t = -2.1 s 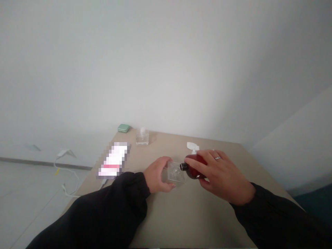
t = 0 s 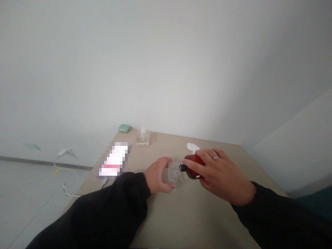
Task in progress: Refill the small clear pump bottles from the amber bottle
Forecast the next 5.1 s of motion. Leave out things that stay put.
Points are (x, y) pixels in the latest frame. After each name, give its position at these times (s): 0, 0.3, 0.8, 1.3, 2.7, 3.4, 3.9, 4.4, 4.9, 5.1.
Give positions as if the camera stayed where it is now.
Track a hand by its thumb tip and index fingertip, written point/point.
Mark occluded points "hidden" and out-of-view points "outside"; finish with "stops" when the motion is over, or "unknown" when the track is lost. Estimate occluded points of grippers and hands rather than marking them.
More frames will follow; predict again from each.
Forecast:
amber bottle with white label: (197, 166) (197, 166) (197, 166) (197, 166) (197, 164) (198, 162) (199, 158) (198, 153) stops
right hand: (199, 172)/(185, 161) (199, 171)/(184, 162) (199, 171)/(184, 162) (198, 170)/(184, 162) (197, 169)/(183, 162) (195, 167)/(182, 162) (192, 165)/(182, 162) (187, 165)/(178, 161) stops

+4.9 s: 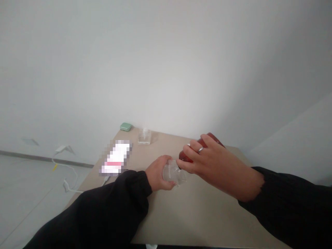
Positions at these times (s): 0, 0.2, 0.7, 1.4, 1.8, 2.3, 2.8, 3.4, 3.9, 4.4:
amber bottle with white label: (201, 151) (201, 151) (200, 150) (200, 148) (200, 148) (200, 148) (196, 159) (191, 138) (182, 141) (182, 143)
right hand: (190, 162)/(183, 160) (190, 162)/(184, 160) (189, 162)/(182, 160) (188, 161)/(181, 160) (188, 161)/(180, 160) (188, 162)/(180, 160) (199, 163)/(184, 155) (189, 140)/(198, 128) (179, 141)/(188, 130) (195, 144)/(196, 141)

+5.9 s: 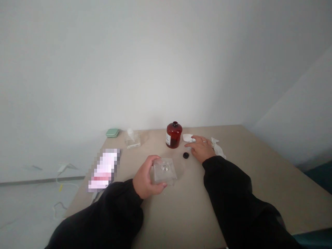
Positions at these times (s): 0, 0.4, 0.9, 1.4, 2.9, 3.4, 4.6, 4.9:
small clear square bottle: (164, 172) (164, 172) (165, 172) (165, 172) (157, 179) (159, 176) (164, 176) (164, 173)
white pump head: hidden (196, 142) (201, 138) (187, 147) (185, 144) stops
crumpled white tissue: (218, 148) (218, 148) (218, 148) (218, 148) (143, 172) (145, 187) (203, 151) (205, 152)
left hand: (163, 183)/(160, 160) (163, 183)/(160, 160) (163, 183)/(161, 160) (164, 183)/(161, 161) (165, 186)/(163, 164) (167, 188)/(164, 164) (164, 189)/(161, 164) (164, 186)/(161, 162)
right hand: (193, 148)/(186, 146) (193, 142)/(192, 138) (198, 139)/(198, 133) (192, 148)/(185, 143) (155, 170)/(157, 170) (159, 182)/(153, 182) (214, 147)/(209, 142) (198, 145)/(192, 140)

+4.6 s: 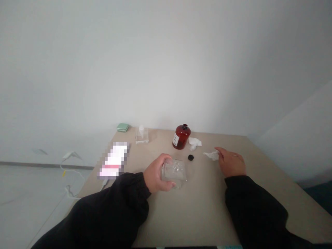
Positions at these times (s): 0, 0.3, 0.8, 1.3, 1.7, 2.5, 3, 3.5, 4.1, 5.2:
white pump head: (193, 147) (193, 147) (197, 147) (206, 148) (192, 151) (180, 162) stops
crumpled white tissue: (212, 155) (215, 155) (220, 155) stops
right hand: (220, 153)/(215, 149) (205, 150)/(199, 144) (196, 148)/(190, 145) (213, 150)/(208, 139) (195, 152)/(191, 143) (177, 168)/(175, 157) (181, 167)/(176, 158) stops

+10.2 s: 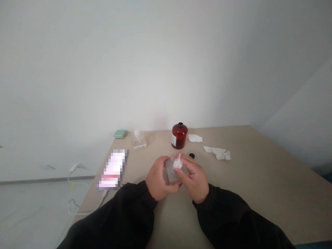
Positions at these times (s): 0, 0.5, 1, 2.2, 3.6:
crumpled white tissue: (218, 153) (218, 153) (215, 148) (178, 172) (175, 172)
right hand: (175, 168)/(171, 160) (212, 146)/(208, 144) (215, 151)/(211, 147) (191, 165)/(177, 160) (181, 165)/(172, 154)

